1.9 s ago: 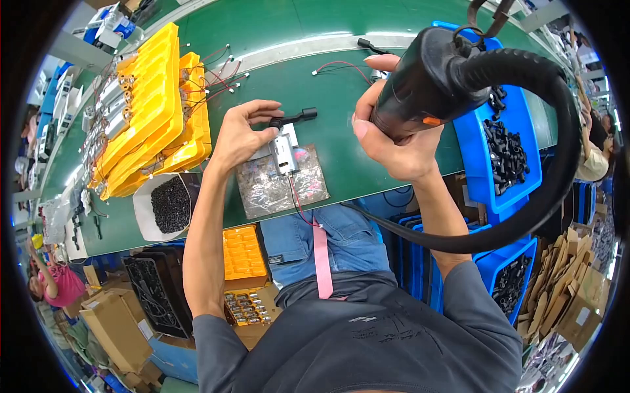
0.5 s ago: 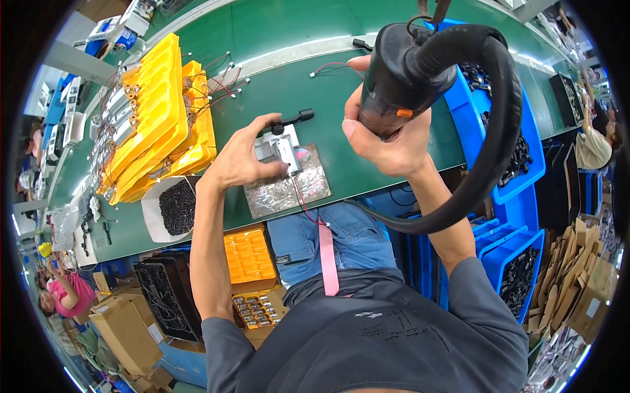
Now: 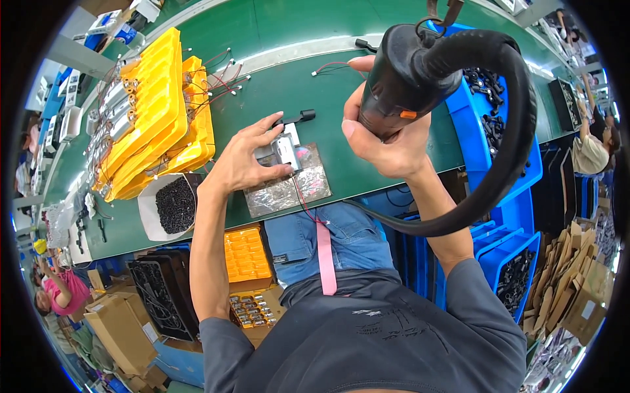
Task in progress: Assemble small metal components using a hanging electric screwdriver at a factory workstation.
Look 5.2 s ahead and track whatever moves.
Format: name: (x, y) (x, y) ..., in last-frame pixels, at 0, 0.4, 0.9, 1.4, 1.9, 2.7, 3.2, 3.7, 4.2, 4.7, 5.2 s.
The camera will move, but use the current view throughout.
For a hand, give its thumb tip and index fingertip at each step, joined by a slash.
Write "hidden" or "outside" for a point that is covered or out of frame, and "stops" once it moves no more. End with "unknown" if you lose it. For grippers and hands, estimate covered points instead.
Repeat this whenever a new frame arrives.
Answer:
black hanging electric screwdriver: (402, 81) (394, 82) (388, 78) (380, 82) (366, 106) (376, 112) (388, 101) (354, 90) (258, 53) (247, 56) (224, 69)
left hand: (285, 180)/(280, 122) (284, 179)/(280, 125) (285, 169)/(274, 112) (243, 173)/(226, 136) (191, 198)/(188, 199) (273, 171)/(270, 166) (304, 166)/(301, 157) (307, 171)/(303, 161) (277, 132)/(271, 127) (272, 143)/(278, 133) (293, 169)/(274, 127)
right hand: (347, 123)/(355, 62) (343, 126)/(351, 65) (337, 121)/(344, 62) (351, 108)/(368, 52) (341, 121)/(356, 68) (317, 142)/(327, 80) (336, 134)/(346, 54) (325, 124)/(326, 50) (237, 88)/(239, 49) (230, 100)/(240, 65) (223, 107)/(228, 70)

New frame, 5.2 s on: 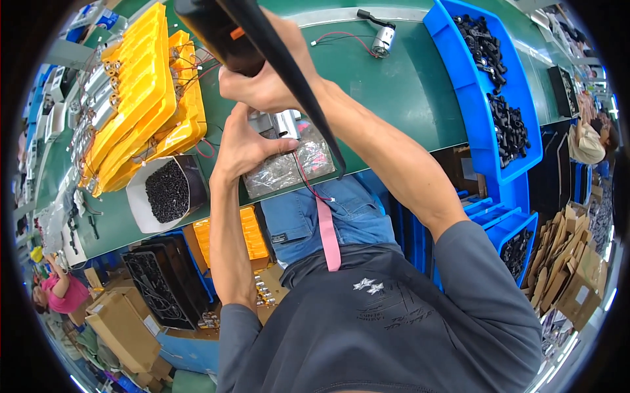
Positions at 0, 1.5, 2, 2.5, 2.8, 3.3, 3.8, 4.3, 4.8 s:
black hanging electric screwdriver: (224, 34) (511, 109) (417, 53) (316, 49) outside stops
silver motor with black arm and wires: (285, 126) (376, 51) (383, 42) stops
silver cylindrical motor with wires: hidden hidden (97, 36) (105, 32) hidden (204, 246) (327, 247) (328, 215) (288, 215)
black plastic arm fitting: hidden hidden hidden hidden hidden hidden hidden (363, 207) (321, 183)
left hand: (295, 145)/(273, 102) (371, 48)/(364, 15) (108, 31)/(97, 29) (109, 37)/(108, 44) unknown
right hand: (220, 80)/(226, 39) (476, 100)/(502, 58) (379, 71)/(390, 18) (328, 86)/(306, 19) (446, 37)/(450, 3) (478, 108)/(477, 100) (527, 158)/(522, 157) (386, 217)/(384, 209) (324, 183)/(315, 170)

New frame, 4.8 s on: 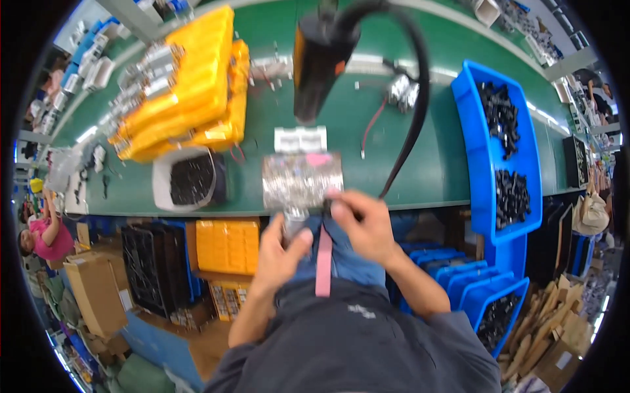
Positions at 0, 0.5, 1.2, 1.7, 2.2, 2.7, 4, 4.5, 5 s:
black hanging electric screwdriver: (319, 64) (319, 64) (319, 64) (319, 64) (319, 64) (308, 66) (422, 159) (388, 166) (369, 138)
silver cylindrical motor with wires: (295, 226) (299, 227) (297, 205) (310, 142) (313, 148) (308, 153) (308, 153) (308, 153) hidden
black plastic arm fitting: (330, 207) (321, 197) (308, 179) (318, 127) hidden hidden (320, 129) (320, 129) hidden
left hand: (310, 232)/(304, 223) (315, 238)/(296, 210) (311, 213)/(304, 197) (322, 160)/(305, 151) (329, 157)/(310, 151) (197, 168)/(183, 153) (341, 199)/(341, 195) (346, 200)/(341, 191) (335, 192)/(333, 181)
right hand: (333, 208)/(328, 195) (317, 206)/(311, 184) (307, 187)/(303, 172) (314, 126)/(316, 126) (315, 124)/(317, 125) (295, 100)/(319, 54) (351, 188)/(364, 146) (352, 193)/(357, 153) (339, 167)/(350, 150)

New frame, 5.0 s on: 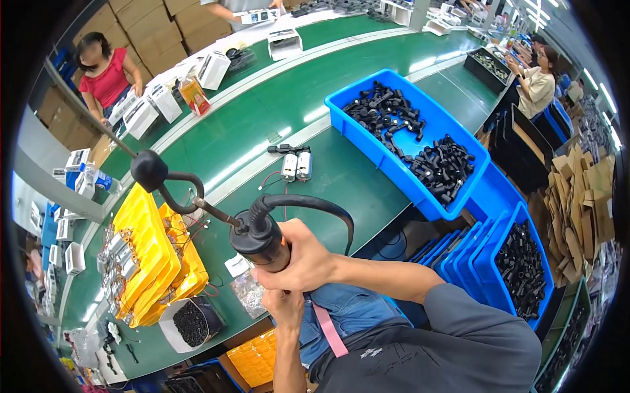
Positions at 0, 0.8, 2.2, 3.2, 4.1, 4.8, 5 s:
black hanging electric screwdriver: (262, 243) (222, 194) (191, 203) (195, 208) (376, 183) (408, 183) (413, 182)
silver cylindrical motor with wires: hidden hidden (255, 256) (256, 254) (252, 251) (304, 148) (298, 149)
black plastic arm fitting: hidden hidden hidden hidden (252, 225) (302, 135) (303, 138)
left hand: (294, 276)/(286, 270) (271, 246)/(262, 245) (268, 266)/(247, 243) (273, 266)/(245, 240) (267, 258)/(248, 245) (313, 159)/(294, 136) (304, 158)/(286, 149)
right hand: (255, 274)/(255, 258) (212, 234)/(214, 210) (193, 231)/(194, 215) (200, 234)/(202, 219) (344, 218)/(343, 182) (375, 207)/(377, 170) (382, 200)/(388, 163)

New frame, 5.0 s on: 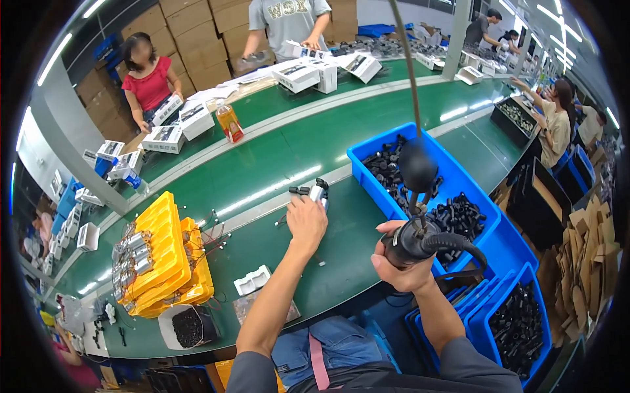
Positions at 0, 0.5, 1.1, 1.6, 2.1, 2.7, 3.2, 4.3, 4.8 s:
black hanging electric screwdriver: (408, 244) (400, 245) (403, 245) (401, 222) (394, 217) (349, 224) (358, 259) hidden hidden
silver motor with black arm and wires: (320, 209) (320, 209) (323, 213) (287, 156) (404, 108) stops
silver motor with black arm and wires: (308, 208) (308, 208) (315, 212) (280, 157) (401, 112) stops
silver cylindrical motor with wires: (316, 195) (331, 209) (334, 215) (297, 150) (398, 104) stops
black plastic arm fitting: (322, 185) (331, 198) (330, 202) (297, 169) hidden hidden hidden hidden hidden
left hand: (321, 204)/(305, 192) (319, 215)/(300, 209) (302, 206)/(309, 212) (279, 132)/(283, 133) (273, 184)/(270, 187) (122, 302)/(100, 244) unknown
right hand: (375, 257)/(385, 225) (366, 263)/(372, 230) (368, 256)/(380, 222) (366, 240)/(377, 204) (359, 235)/(370, 201) (318, 256)/(319, 231) (328, 277)/(336, 248) (373, 232)/(372, 193) unknown

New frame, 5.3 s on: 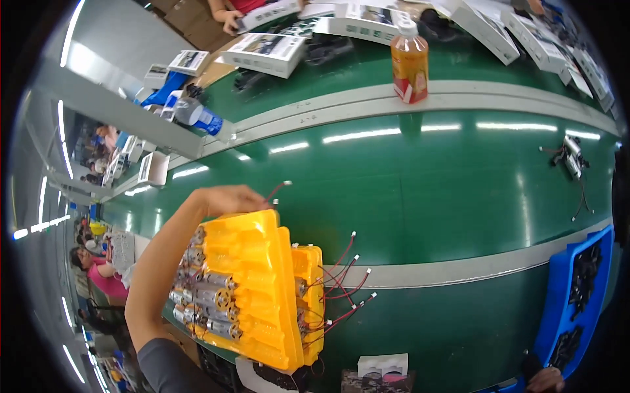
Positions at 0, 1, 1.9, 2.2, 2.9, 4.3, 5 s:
black hanging electric screwdriver: (532, 365) outside outside stops
yellow plastic tray of motors: (236, 280) (256, 331) stops
left hand: (265, 208)/(271, 216) (247, 254)/(209, 225) (232, 247)/(212, 222) (217, 232)/(216, 221) (110, 265)/(121, 260) (377, 286)/(387, 277) (378, 278)/(388, 270)

